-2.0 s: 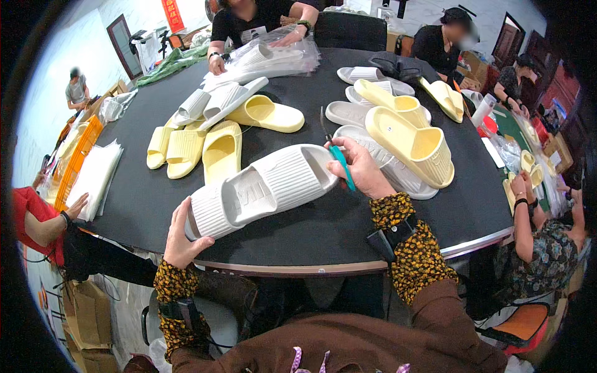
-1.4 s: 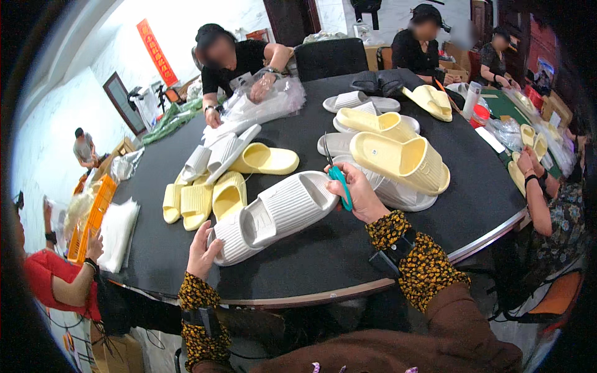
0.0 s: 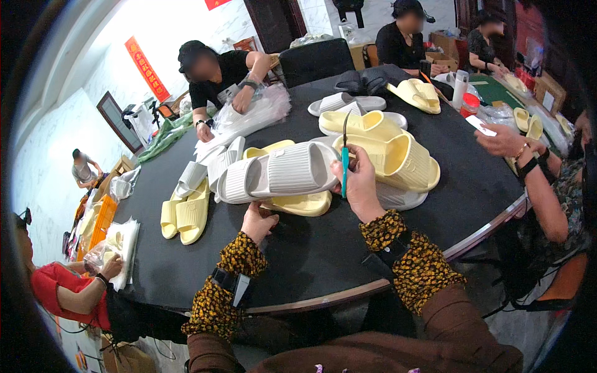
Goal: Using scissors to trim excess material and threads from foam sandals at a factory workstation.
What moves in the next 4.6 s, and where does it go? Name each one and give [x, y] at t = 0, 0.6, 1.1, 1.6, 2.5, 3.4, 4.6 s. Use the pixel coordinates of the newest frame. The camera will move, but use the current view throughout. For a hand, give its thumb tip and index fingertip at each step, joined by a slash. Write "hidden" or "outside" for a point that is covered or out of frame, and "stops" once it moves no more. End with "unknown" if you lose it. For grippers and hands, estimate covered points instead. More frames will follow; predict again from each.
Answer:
teal-handled scissors: [345, 159] [296, 217] [302, 207] [306, 202] [328, 177] [318, 186] [340, 163]
nested pair of grey sandals: [278, 173] [240, 208] [218, 207] [236, 201] [295, 180] [254, 171] [355, 134]
yellow foam sandal: [291, 201] [424, 180] stops
left hand: [275, 217]/[265, 199] [219, 205]/[232, 205] [204, 206]/[210, 203] [223, 189]/[232, 188] [287, 167]/[295, 169] [245, 161]/[246, 157] [343, 128]/[346, 126]
right hand: [332, 163]/[340, 149] [292, 225]/[291, 206] [295, 216]/[299, 198] [299, 211]/[301, 193] [318, 183]/[320, 167] [313, 191]/[315, 174] [329, 165]/[335, 148]

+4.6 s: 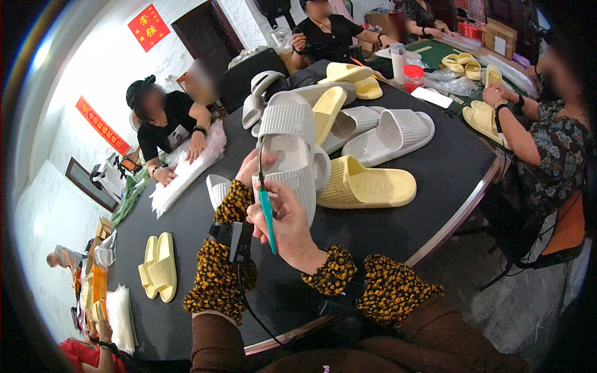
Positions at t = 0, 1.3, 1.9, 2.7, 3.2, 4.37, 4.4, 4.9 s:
teal-handled scissors: [265, 202] [281, 204] [312, 174] [310, 174] [309, 175] [318, 176] [316, 177] [313, 173]
nested pair of grey sandals: [285, 157] [287, 154] [306, 147] [300, 151] [294, 151] [307, 124] [306, 126] [303, 137]
right hand: [251, 209]/[256, 187] [269, 212]/[273, 192] [298, 179]/[309, 159] [295, 180]/[306, 160] [293, 180]/[304, 161] [300, 180]/[310, 162] stops

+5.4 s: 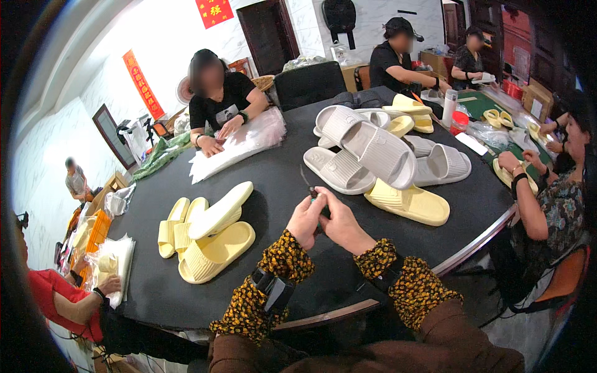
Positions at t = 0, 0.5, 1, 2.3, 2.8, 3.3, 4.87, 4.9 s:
teal-handled scissors: [314, 195] [275, 207] [279, 206] [271, 210] stops
left hand: [322, 194]/[327, 194] [267, 196]/[278, 199] [269, 195]/[272, 199] [262, 197]/[264, 202] stops
right hand: [315, 213]/[320, 187] [274, 279]/[269, 268] [263, 369]/[258, 368] [245, 351]/[232, 353] outside outside/[234, 372] outside outside

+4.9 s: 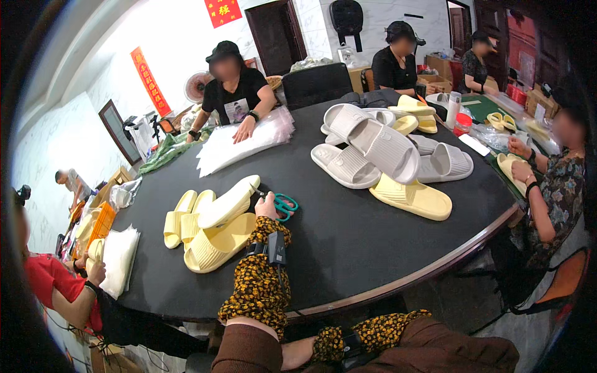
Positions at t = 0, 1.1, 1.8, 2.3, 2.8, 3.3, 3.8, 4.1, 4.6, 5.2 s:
teal-handled scissors: [279, 203] [277, 201] [279, 200] [282, 199] [280, 202] [280, 202] [279, 202] [290, 206] [309, 198] [320, 206]
left hand: [270, 190]/[270, 195] [268, 189]/[270, 193] [271, 188]/[273, 192] [274, 186]/[276, 191] [273, 189]/[274, 194] [272, 189]/[274, 193] [272, 189]/[274, 193] [284, 190]/[286, 194] [318, 192]/[319, 192] [258, 206]/[249, 195]
right hand: [273, 365]/[260, 366] [279, 369]/outside [323, 334]/[315, 339] [420, 350]/[393, 350] unknown

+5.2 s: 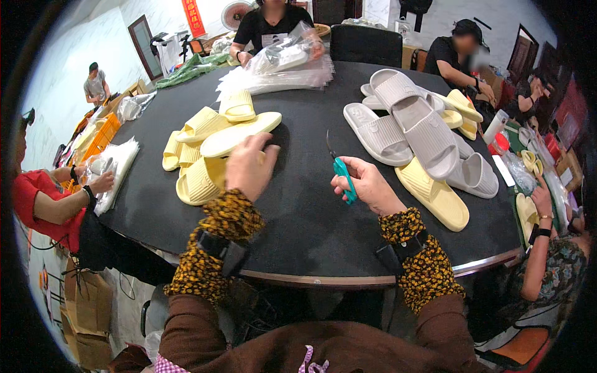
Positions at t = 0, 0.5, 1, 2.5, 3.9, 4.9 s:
teal-handled scissors: [340, 170] [341, 172] [350, 162] [340, 167] [340, 168] [345, 168]
yellow foam sandal: [240, 134] [234, 127] [275, 62] [281, 135] [276, 139] [278, 217]
yellow foam sandal: [207, 180] [207, 180] [299, 155] [323, 179] [299, 163] [295, 168]
left hand: [273, 149]/[267, 135] [208, 142]/[204, 130] [227, 95]/[244, 103] [288, 172]/[293, 149] [299, 159]/[281, 151] [285, 181]/[288, 178]
right hand: [336, 180]/[336, 165] [332, 180]/[330, 160] [343, 164]/[338, 154] [332, 173]/[330, 160] stops

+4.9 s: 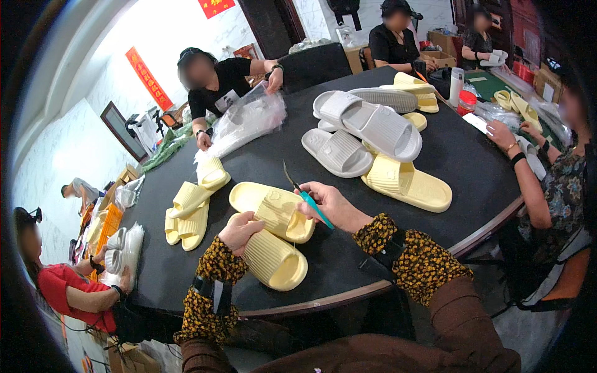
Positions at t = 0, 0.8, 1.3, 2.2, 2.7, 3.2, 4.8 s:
teal-handled scissors: [307, 198] [301, 206] [308, 211] [307, 209] [302, 198] [303, 196] [307, 188]
yellow foam sandal: [271, 258] [253, 199] [268, 195] [281, 211] [278, 211] stops
yellow foam sandal: [271, 211] [210, 193] [224, 186] [243, 185] [249, 181] [251, 172] [254, 176]
left hand: [265, 226]/[268, 222] [226, 203]/[216, 187] [244, 199]/[233, 181] [264, 210]/[254, 190] [263, 210]/[252, 189] [266, 212]/[256, 189] [274, 221]/[266, 196]
right hand: [296, 206]/[296, 193] [297, 220]/[298, 200] [306, 220]/[308, 201] [304, 218]/[308, 202] [306, 208]/[306, 187] [307, 205]/[307, 186] [302, 199]/[308, 177]

